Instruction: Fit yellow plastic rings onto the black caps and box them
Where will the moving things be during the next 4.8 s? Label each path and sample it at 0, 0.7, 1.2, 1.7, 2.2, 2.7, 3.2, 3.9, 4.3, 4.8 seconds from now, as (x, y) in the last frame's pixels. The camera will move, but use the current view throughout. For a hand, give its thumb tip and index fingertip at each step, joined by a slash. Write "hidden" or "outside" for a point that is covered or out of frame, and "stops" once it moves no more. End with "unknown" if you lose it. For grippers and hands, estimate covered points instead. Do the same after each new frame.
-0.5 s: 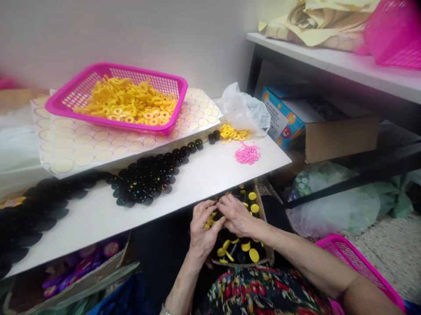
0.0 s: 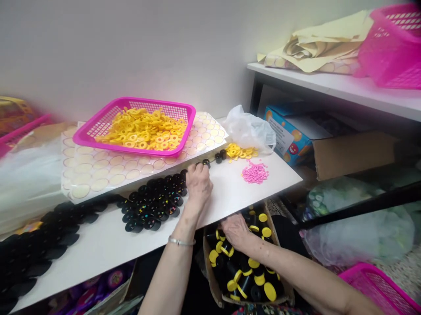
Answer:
black cap with colorful bits: (206, 164) (224, 176) (225, 183) (225, 183) (224, 185) stops
yellow plastic ring: hidden hidden hidden hidden hidden hidden hidden (239, 148) (235, 185) (236, 182)
left hand: (205, 176)/(208, 173) (223, 180)/(225, 179) (229, 189)/(227, 182) (230, 190)/(227, 183) (231, 189)/(229, 186) (227, 190)/(229, 187) (230, 191)/(228, 186) (230, 192)/(228, 186) stops
right hand: (221, 223)/(221, 222) (269, 164)/(266, 165) (273, 168)/(270, 172) (277, 172)/(272, 174) (234, 180)/(233, 183) (226, 183)/(225, 188) (236, 157)/(235, 159) (240, 148)/(241, 150) (239, 186)/(242, 190) (233, 188)/(235, 185)

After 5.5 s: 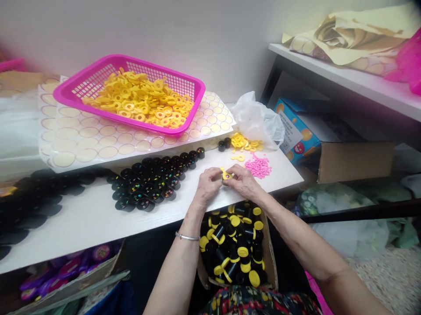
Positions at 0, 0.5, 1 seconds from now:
left hand: (223, 180)/(225, 176) (226, 173)/(228, 180) (224, 172)/(227, 179)

